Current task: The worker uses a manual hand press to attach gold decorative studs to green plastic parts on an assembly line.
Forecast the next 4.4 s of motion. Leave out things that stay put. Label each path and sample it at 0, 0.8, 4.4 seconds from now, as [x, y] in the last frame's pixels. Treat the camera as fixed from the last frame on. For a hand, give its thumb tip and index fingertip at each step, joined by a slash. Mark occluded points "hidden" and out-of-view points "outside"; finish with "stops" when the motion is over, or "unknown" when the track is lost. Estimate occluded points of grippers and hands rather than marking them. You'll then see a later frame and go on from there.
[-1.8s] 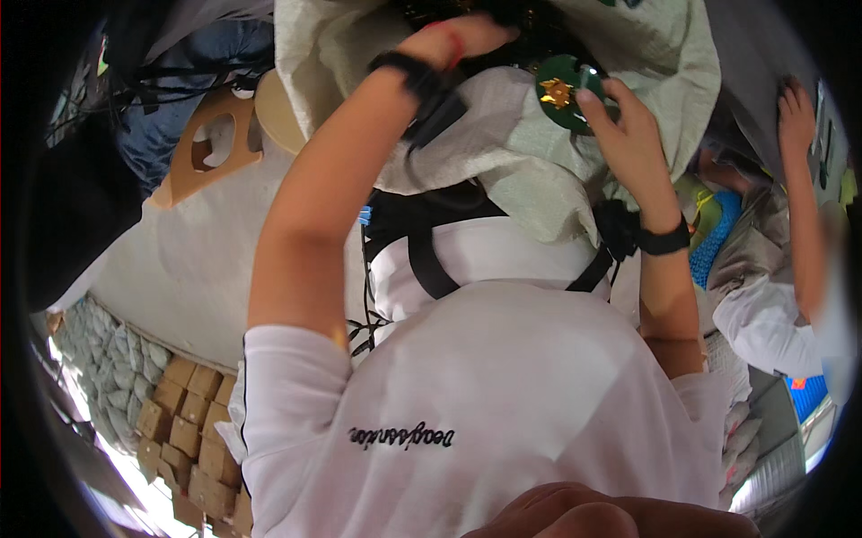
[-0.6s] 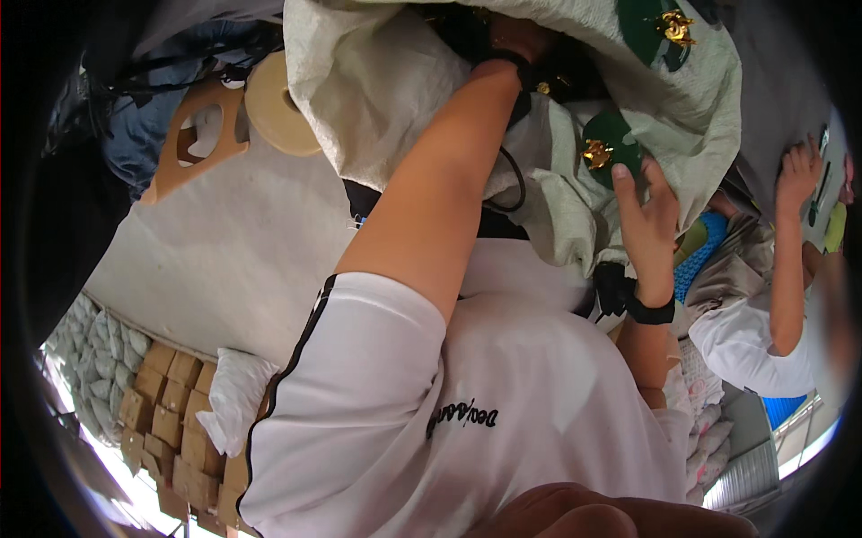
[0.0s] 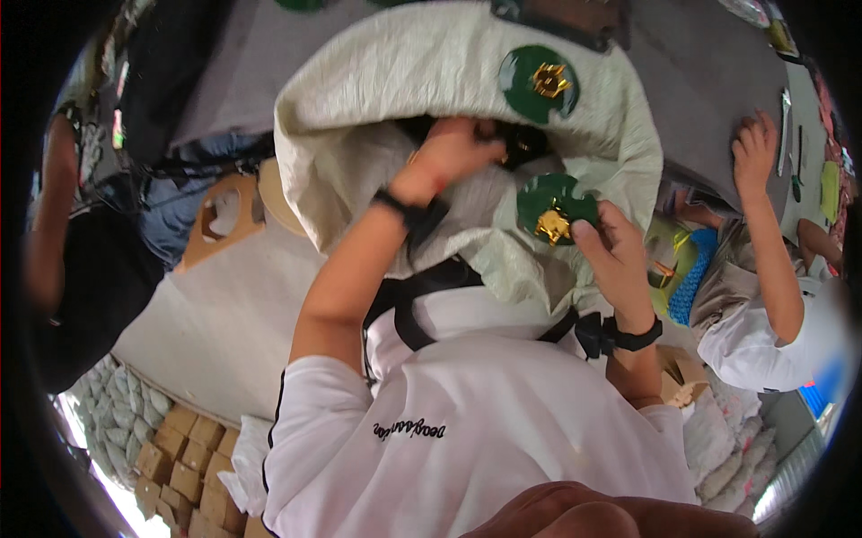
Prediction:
green disc with gold stud: [558, 210] outside hidden
green disc with gold stud: [496, 140] outside [352, 2]
left hand: [498, 151]/[490, 128] [371, 6]/outside outside
right hand: [577, 222]/[577, 213] outside unknown

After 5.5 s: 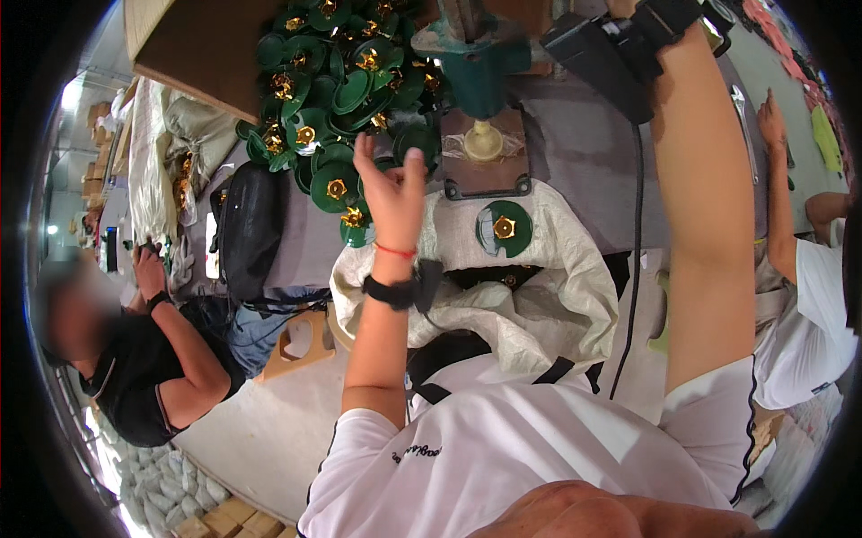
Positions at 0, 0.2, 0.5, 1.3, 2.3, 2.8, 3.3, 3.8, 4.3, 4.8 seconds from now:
press lever with red knob: hidden hidden hidden [598, 134] hidden hidden [553, 0] [581, 137] outside outside
green disc with gold stud: [360, 223] [360, 223] [360, 223] [360, 223] [360, 223] [360, 223] [360, 223] [360, 223] [360, 223] [403, 185]
green disc with gold stud: [415, 145] [414, 143] [458, 148] [498, 144] hidden hidden hidden hidden hidden hidden
green disc with gold stud: hidden hidden [394, 169] [394, 169] [396, 173] [471, 150] [480, 146] [482, 141] [487, 191] hidden
left hand: [411, 150]/[379, 135] [434, 160]/[420, 151] [457, 167]/[428, 153] [502, 152]/[479, 125] [415, 186]/[381, 160] [454, 132]/[454, 157] [474, 156]/[463, 137] [496, 141]/[475, 113] [516, 192]/[505, 177] [415, 187]/[383, 162]

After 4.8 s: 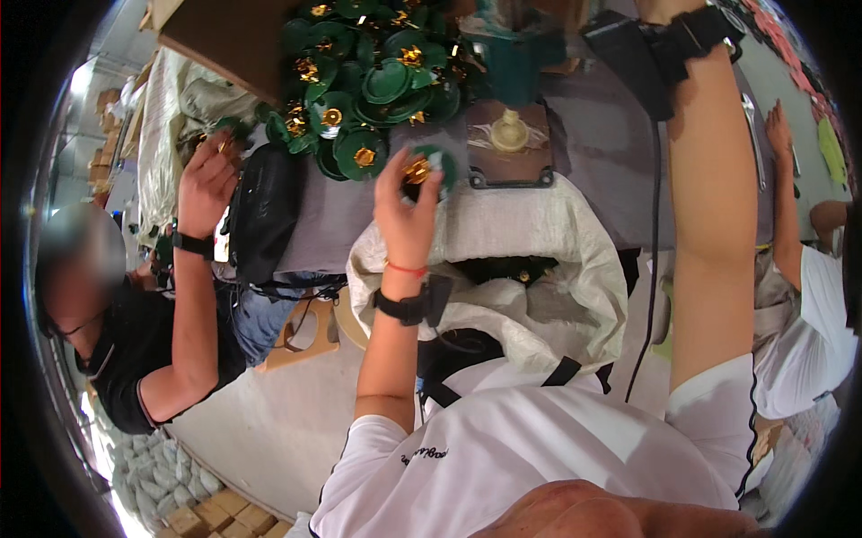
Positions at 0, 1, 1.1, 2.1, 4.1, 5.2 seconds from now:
press lever with red knob: outside outside outside outside hidden [607, 3]
green disc with gold stud: [426, 172] [517, 160] [518, 179] hidden hidden hidden
left hand: [437, 175]/[406, 149] [525, 165]/[509, 135] [524, 186]/[513, 152] [486, 145]/[454, 103] [361, 233]/[339, 207] [505, 150]/[480, 112]

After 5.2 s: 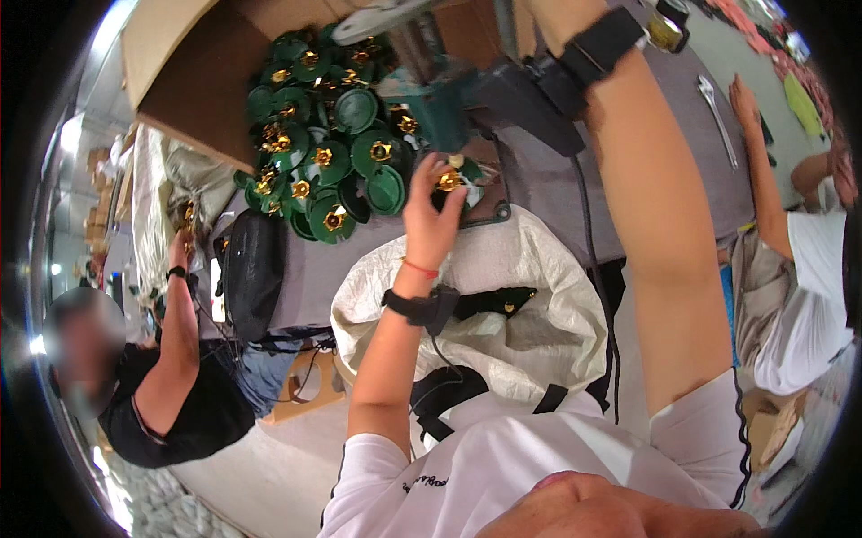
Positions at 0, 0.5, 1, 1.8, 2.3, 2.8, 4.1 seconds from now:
press lever with red knob: [505, 27] [482, 41] [551, 121] [505, 26] [505, 59] [505, 111] [495, 28]
green disc with gold stud: [455, 184] [454, 172] [465, 173] [482, 275] hidden hidden hidden
green disc with gold stud: [385, 190] [385, 190] [385, 190] [385, 190] [448, 194] [453, 179] hidden
green disc with gold stud: [376, 152] [376, 152] [376, 152] [376, 152] [376, 152] [376, 152] [411, 169]
left hand: [457, 190]/[428, 158] [465, 175]/[433, 138] [479, 180]/[437, 131] [482, 255]/[472, 226] [452, 207]/[436, 178] [465, 179]/[447, 159] [424, 165]/[405, 143]

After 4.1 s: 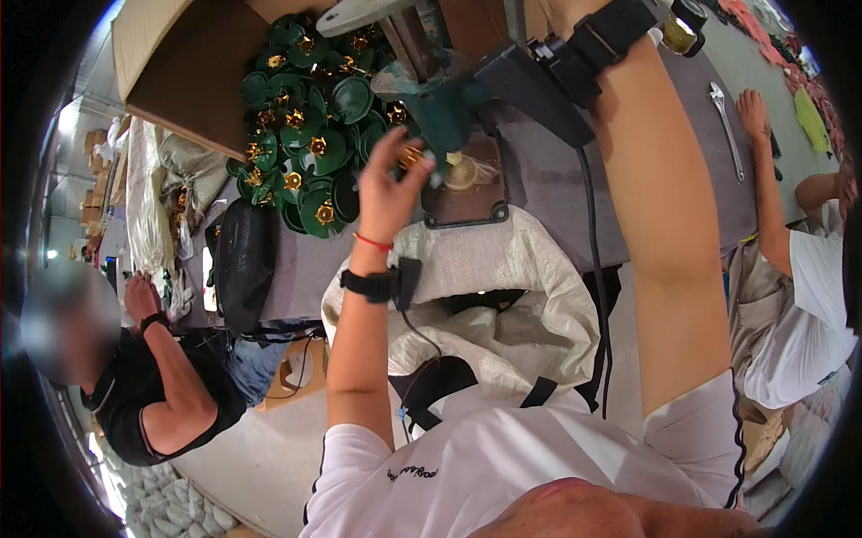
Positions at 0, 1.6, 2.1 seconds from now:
green disc with gold stud: hidden [393, 194] [467, 167]
left hand: [426, 157]/[408, 133] [361, 200]/[370, 196] [472, 174]/[449, 152]

